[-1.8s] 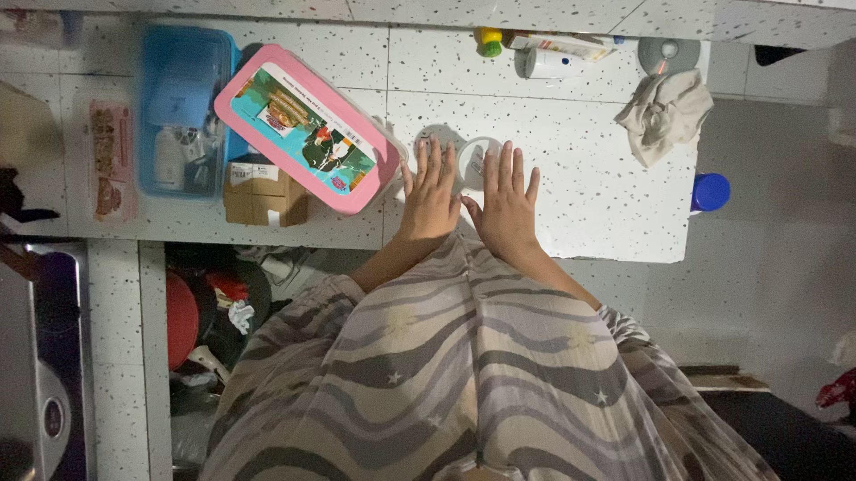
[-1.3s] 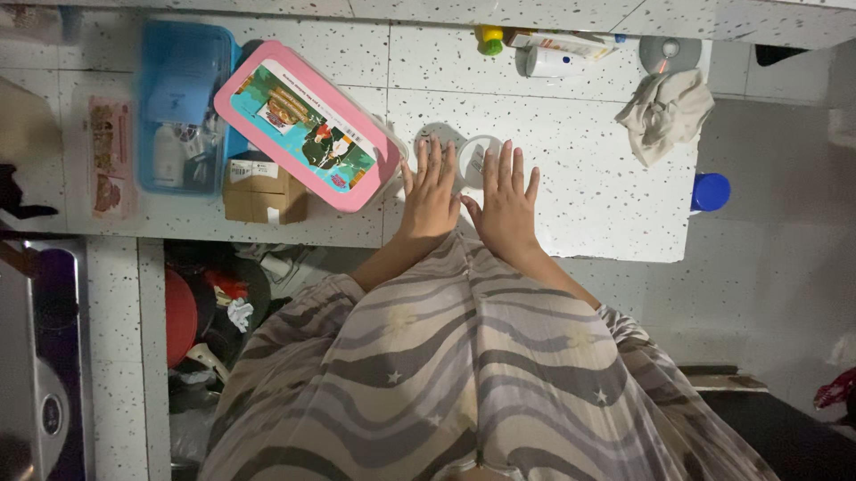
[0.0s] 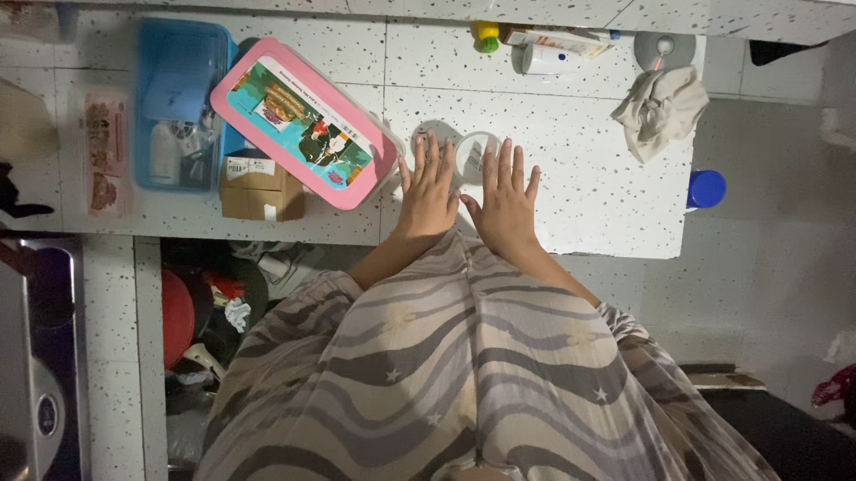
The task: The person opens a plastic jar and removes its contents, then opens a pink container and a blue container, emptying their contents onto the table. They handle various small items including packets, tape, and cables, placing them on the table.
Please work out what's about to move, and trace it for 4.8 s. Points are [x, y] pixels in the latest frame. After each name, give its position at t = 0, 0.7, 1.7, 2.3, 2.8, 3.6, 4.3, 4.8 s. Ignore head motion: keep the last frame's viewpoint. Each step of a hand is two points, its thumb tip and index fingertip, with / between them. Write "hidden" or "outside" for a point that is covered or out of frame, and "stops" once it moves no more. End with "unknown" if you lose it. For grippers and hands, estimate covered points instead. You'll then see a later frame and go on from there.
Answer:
clear plastic jar with teal label: [472, 159] [472, 159] [472, 159] [472, 159] [462, 157] [482, 193] [482, 171] [489, 195]
round white jar lid: [476, 156] [476, 156] [476, 156] [476, 156] [465, 152] [470, 182] [480, 234] [521, 249]
left hand: [457, 193]/[446, 144] [457, 194]/[456, 145] [412, 202]/[398, 209] [482, 215]/[447, 148] [476, 213]/[441, 147] [489, 225]/[448, 169] [500, 201]/[440, 152] [490, 212]/[405, 190]
right hand: [460, 195]/[491, 150] [461, 196]/[488, 151] [492, 202]/[517, 218] [463, 206]/[488, 142] [453, 176]/[469, 118] [548, 153]/[493, 154] [474, 225]/[504, 195] [479, 236]/[547, 218]

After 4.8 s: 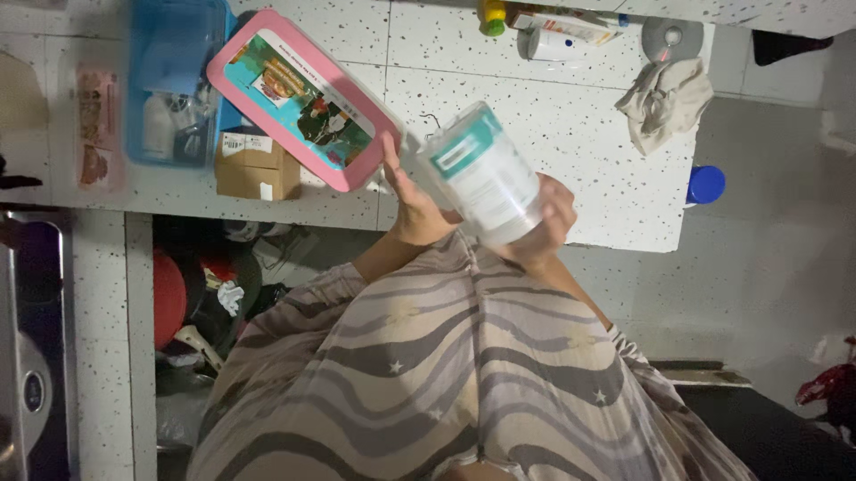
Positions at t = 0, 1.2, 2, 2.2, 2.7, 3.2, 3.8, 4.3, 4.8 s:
clear plastic jar with teal label: [484, 176] [490, 183] [457, 244] [465, 236] [461, 181] [426, 213] [421, 168] [414, 160] [406, 142]
round white jar lid: [515, 232] [546, 169] [490, 223] [501, 213] [490, 168] [450, 194] [497, 148] [520, 145] [507, 151]
bunch of white cotton swabs: hidden hidden hidden hidden hidden hidden [428, 169] [419, 158] [405, 138]
left hand: [484, 203]/[398, 174] [484, 224]/[459, 171] [433, 255]/[499, 202] [440, 251]/[509, 198] [472, 220]/[469, 131] [392, 230]/[453, 199] [442, 188]/[408, 139] [439, 185]/[398, 127] [442, 187]/[403, 121]
right hand: [472, 226]/[541, 210] [529, 179]/[538, 144] [509, 266]/[458, 178] [519, 274]/[463, 159] [463, 206]/[485, 127] [464, 251]/[419, 192] [509, 137]/[496, 122] [498, 162]/[541, 126] [487, 136]/[452, 119]

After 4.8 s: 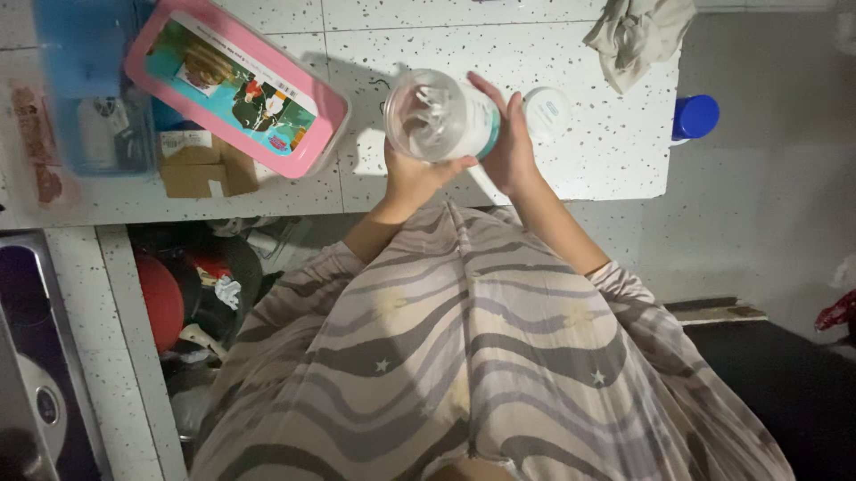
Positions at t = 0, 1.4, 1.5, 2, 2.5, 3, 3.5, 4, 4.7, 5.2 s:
clear plastic jar with teal label: [440, 118] [492, 109] [502, 111] [522, 105] [525, 104] [515, 103] [457, 83] [448, 86] [389, 87] [426, 105]
bunch of white cotton swabs: [433, 115] [468, 98] [481, 99] [502, 95] [501, 91] [495, 93] [497, 100] [484, 93] [451, 93] [469, 82]
left hand: [477, 162]/[430, 96] [466, 150]/[465, 109] [464, 148]/[460, 106] [454, 138]/[442, 93] [461, 135]/[451, 87] [481, 148]/[462, 85] [465, 108]/[436, 66] [441, 104]/[422, 71] [390, 103]/[335, 70] [416, 120]/[372, 89]
right hand: [518, 102]/[475, 89] [488, 130]/[546, 89] [484, 129]/[537, 80] [491, 124]/[537, 67] [493, 127]/[537, 69] [486, 127]/[538, 64] [531, 112]/[528, 90] [467, 124]/[472, 93] [469, 134]/[477, 91] [440, 139]/[444, 106]

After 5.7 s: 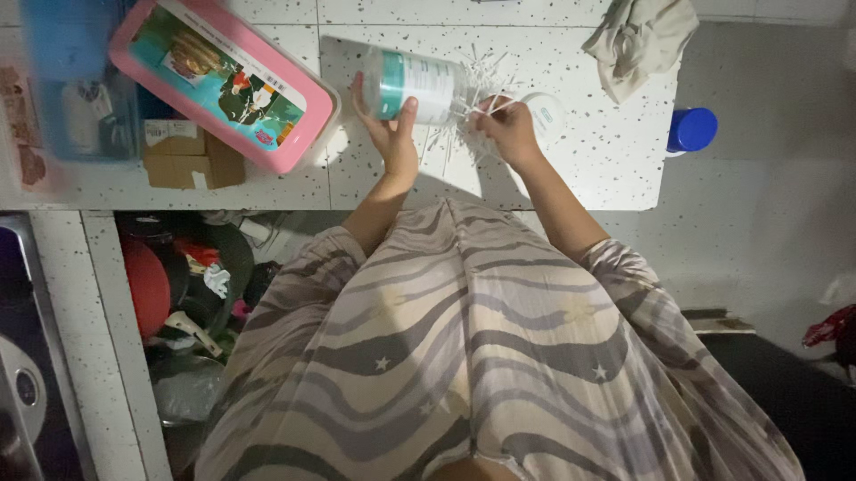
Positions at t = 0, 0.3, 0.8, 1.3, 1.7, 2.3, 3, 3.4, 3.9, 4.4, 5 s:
clear plastic jar with teal label: [415, 88] [429, 98] [466, 105] [456, 118] [480, 113] [563, 160] [626, 156] stops
bunch of white cotton swabs: [484, 102] [547, 135] stops
black twist tie: [383, 92] [383, 92] [383, 92] [383, 92] [383, 92] [383, 92] [423, 67] [448, 51] outside outside hidden
pink lid with picture label: [222, 77] [222, 77] [222, 77] [222, 77] [222, 77] [222, 77] [222, 77] [222, 77] [222, 77] [222, 77] [345, 72]
left hand: [412, 102]/[357, 75] [443, 124]/[372, 77] [480, 140]/[411, 62] [475, 155]/[419, 82] [474, 143]/[432, 82] [388, 142]/[379, 121] [435, 130]/[430, 96] [432, 40]/[431, 22] outside [449, 18]/outside [303, 57]/[252, 29]
right hand: [478, 119]/[479, 113] [488, 128]/[493, 102] [467, 150]/[503, 79] [482, 171]/[467, 112] [475, 161]/[506, 87] [564, 178]/[582, 127] [477, 154]/[466, 120] [466, 71]/[458, 57] outside outside [432, 144]/[455, 95]

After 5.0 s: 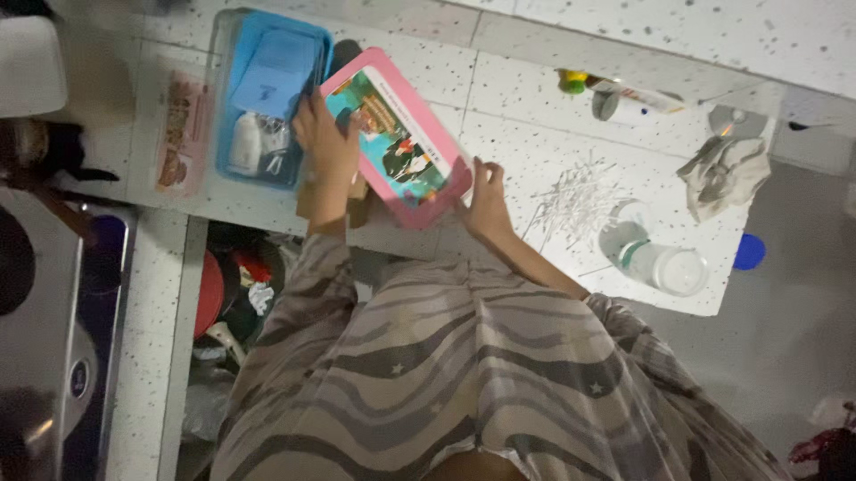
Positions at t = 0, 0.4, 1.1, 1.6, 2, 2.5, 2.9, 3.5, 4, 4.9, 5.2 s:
pink lid with picture label: [395, 138] [361, 159] [345, 179] [358, 187] [364, 193] [371, 208] [371, 201] [387, 184] [455, 178] [405, 175] [339, 154]
clear rectangular container of small items: [404, 150] [378, 161] [369, 174] [377, 179] [385, 181] [390, 188] [391, 185] [390, 177] [454, 174] [427, 172] [422, 164]
small brown cardboard box: [341, 203] [341, 203] [341, 203] [341, 203] [341, 203] [341, 203] [302, 204] [319, 185] [374, 117] hidden hidden
left hand: [355, 114]/[315, 85] [361, 154]/[320, 117] [376, 213]/[334, 174] [377, 215]/[339, 175] [367, 219]/[341, 180] [340, 239]/[292, 200] [327, 247]/[280, 223] [342, 220]/[298, 195] [384, 158]/[357, 132] [379, 178]/[369, 158] [323, 163]/[310, 142]
right hand: [456, 202]/[483, 163] [456, 200]/[466, 175] [437, 232]/[450, 233] [434, 256]/[439, 225] [449, 245]/[443, 229] [455, 237]/[459, 233] [453, 235]/[456, 230] [449, 232]/[453, 231] [489, 243]/[493, 240] [484, 235]/[483, 228] [423, 239]/[426, 229]

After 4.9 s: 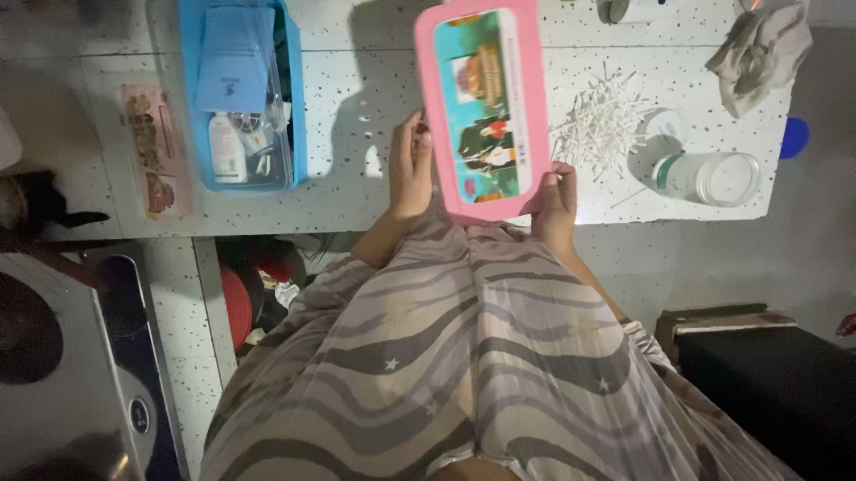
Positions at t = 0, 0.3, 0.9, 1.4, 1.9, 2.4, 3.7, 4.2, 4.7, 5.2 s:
pink lid with picture label: [483, 110] [397, 106] [360, 144] [357, 131] [342, 139] stops
clear rectangular container of small items: [479, 118] [475, 108] [464, 119] [461, 119] [451, 121] [436, 120] [427, 121] [434, 123] [443, 123] [443, 121]
yellow and white carton: hidden [441, 102] [441, 102] [441, 102] [441, 102] [401, 96] [516, 110] stops
left hand: [428, 135]/[414, 114] [367, 129]/[348, 110] [332, 147]/[318, 134] [363, 151]/[313, 128] [412, 151]/[395, 117] [408, 152]/[388, 112] [397, 147]/[374, 104] [436, 142]/[379, 107] [482, 159]/[405, 109] [441, 145]/[408, 107]
right hand: [552, 175]/[549, 168] [488, 190]/[489, 179] [519, 171]/[523, 154] [516, 170]/[521, 154] [440, 149]/[456, 97] [429, 133]/[440, 74] [431, 150]/[460, 103] [429, 141]/[445, 88] [447, 130]/[451, 98] [444, 130]/[480, 88]

